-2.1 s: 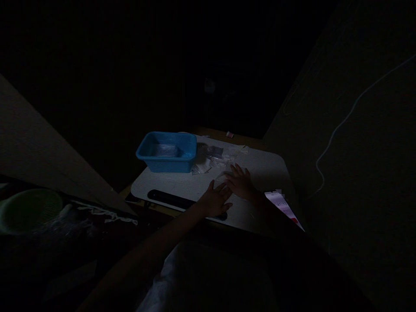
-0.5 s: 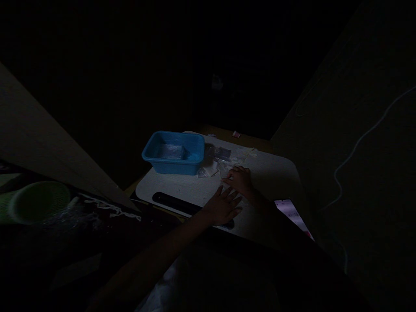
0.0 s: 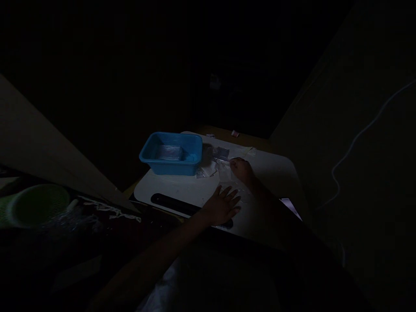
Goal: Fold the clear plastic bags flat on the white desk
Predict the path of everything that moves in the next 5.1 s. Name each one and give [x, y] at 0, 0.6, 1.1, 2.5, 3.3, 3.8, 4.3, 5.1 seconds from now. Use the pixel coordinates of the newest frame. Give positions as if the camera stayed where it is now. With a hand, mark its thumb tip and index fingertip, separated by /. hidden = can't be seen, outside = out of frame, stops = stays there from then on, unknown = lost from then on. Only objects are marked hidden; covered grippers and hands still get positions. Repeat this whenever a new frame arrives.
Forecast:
right hand: [232, 164]/[229, 164] [248, 209]/[245, 195] [245, 210]/[241, 196] [247, 208]/[250, 194] [247, 217]/[251, 201] [235, 188]/[224, 184] [228, 180]/[217, 176] [233, 170]/[225, 164]

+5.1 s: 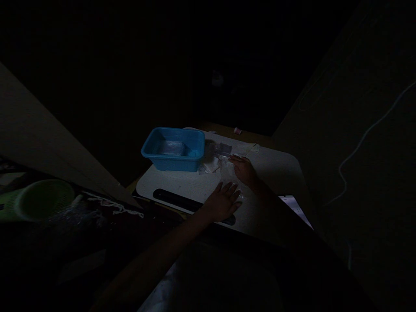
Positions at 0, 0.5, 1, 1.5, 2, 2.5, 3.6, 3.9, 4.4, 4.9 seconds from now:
clear plastic glove-shaped bag: [233, 180] [233, 180] [233, 180] [233, 180] [233, 180] [233, 180] [239, 192] [242, 196] [247, 192] [249, 195]
left hand: [241, 205]/[241, 192] [238, 203]/[240, 192] [238, 201]/[240, 190] [226, 186]/[232, 180] [216, 223]/[227, 211] [217, 225]/[225, 212] [220, 213]/[223, 212] [222, 221]/[228, 205] [224, 207]/[227, 205] [231, 213]/[241, 196]
right hand: [236, 167]/[227, 160] [250, 209]/[245, 195] [249, 209]/[244, 195] [257, 209]/[249, 195] [255, 241]/[254, 213] [256, 235]/[253, 212] [258, 223]/[251, 215] [259, 219]/[251, 215] [263, 216]/[256, 213] [267, 211]/[258, 212]

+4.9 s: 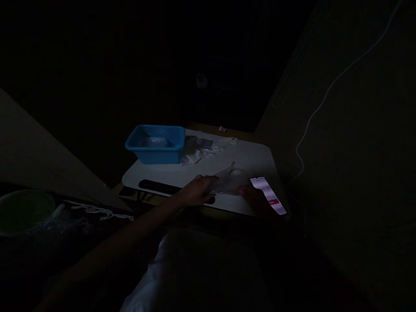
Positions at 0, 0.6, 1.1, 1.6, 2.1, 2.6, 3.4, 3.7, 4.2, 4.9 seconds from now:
clear plastic glove-shaped bag: [229, 181] [234, 189] [233, 191] [229, 184] [229, 181] [227, 177] [224, 180] [219, 177] stops
left hand: [211, 195]/[219, 180] [215, 198]/[223, 195] [216, 202]/[226, 189] [219, 203]/[222, 191] [219, 185]/[219, 172] [212, 186]/[212, 177] [205, 181]/[207, 176] stops
right hand: [242, 191]/[236, 194] [248, 194]/[243, 197] [246, 200]/[242, 200] [245, 183]/[243, 184] [244, 180]/[243, 176] [243, 176]/[245, 170] [240, 190]/[241, 179] [235, 179]/[236, 172] [235, 187]/[238, 176] [237, 187]/[238, 177]

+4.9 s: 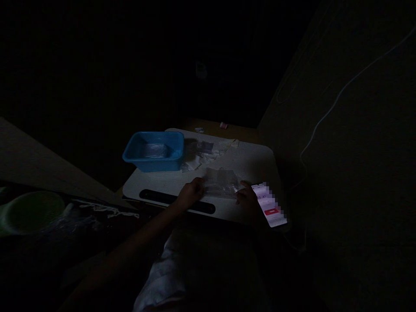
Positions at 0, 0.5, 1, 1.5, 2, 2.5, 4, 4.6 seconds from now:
left hand: [204, 189]/[204, 182] [206, 193]/[205, 182] [204, 194]/[205, 182] [204, 194]/[206, 182] [206, 193]/[209, 183] [211, 193]/[217, 177] stops
right hand: [238, 194]/[239, 183] [239, 194]/[238, 186] [236, 197]/[235, 189] [234, 194]/[233, 187] [235, 193]/[234, 187] [238, 194]/[237, 187] [234, 204]/[228, 198] [238, 199]/[234, 194]

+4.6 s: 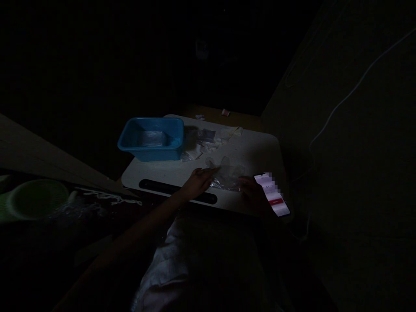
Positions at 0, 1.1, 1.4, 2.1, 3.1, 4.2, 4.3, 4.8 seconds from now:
left hand: [212, 180]/[219, 169] [209, 185]/[215, 174] [206, 181]/[212, 175] [204, 179]/[208, 172] [226, 191]/[219, 174] [222, 193]/[217, 174] [224, 193]/[215, 174] [218, 186]/[209, 172]
right hand: [240, 189]/[237, 183] [246, 183]/[242, 181] [246, 184]/[244, 180] [240, 184]/[239, 177] [237, 184]/[234, 175] [221, 190]/[222, 175] [224, 190]/[227, 176] [228, 189]/[234, 176]

